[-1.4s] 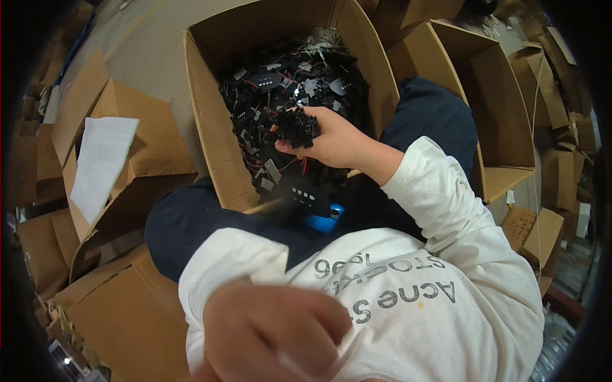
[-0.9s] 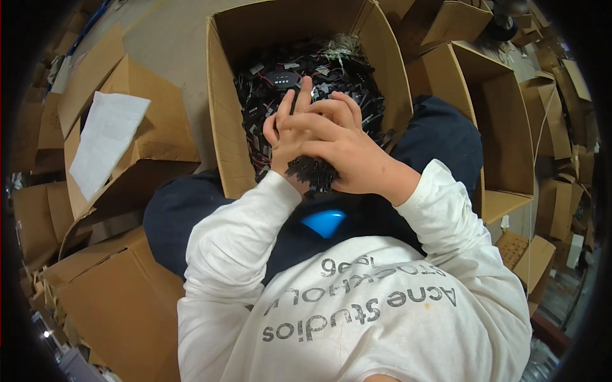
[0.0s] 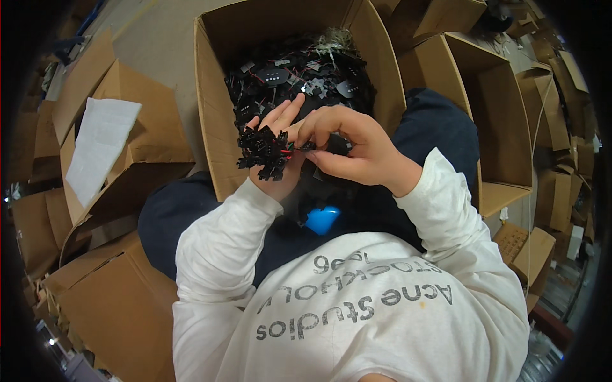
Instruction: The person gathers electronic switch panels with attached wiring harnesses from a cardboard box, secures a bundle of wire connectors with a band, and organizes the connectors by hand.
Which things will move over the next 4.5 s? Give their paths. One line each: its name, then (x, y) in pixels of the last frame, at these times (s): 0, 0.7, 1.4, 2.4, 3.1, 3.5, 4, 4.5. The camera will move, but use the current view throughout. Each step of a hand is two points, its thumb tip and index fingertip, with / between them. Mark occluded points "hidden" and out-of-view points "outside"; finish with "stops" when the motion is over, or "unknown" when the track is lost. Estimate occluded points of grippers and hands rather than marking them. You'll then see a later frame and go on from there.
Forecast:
bundle of wired switch panels with black connectors: (273, 153) (283, 154) (280, 151) (295, 153) (296, 158) (298, 158) (305, 166) (308, 175)
left hand: (305, 144)/(313, 125) (306, 147)/(315, 126) (306, 146)/(315, 118) (303, 148)/(311, 128) (310, 151)/(315, 133) (313, 153)/(318, 126) (319, 159)/(322, 132) (320, 161)/(327, 139)
right hand: (317, 159)/(310, 138) (305, 177)/(296, 154) (298, 180)/(291, 161) (306, 159)/(311, 141) (310, 168)/(306, 150) (312, 168)/(314, 152) (313, 176)/(297, 135) (321, 182)/(317, 168)

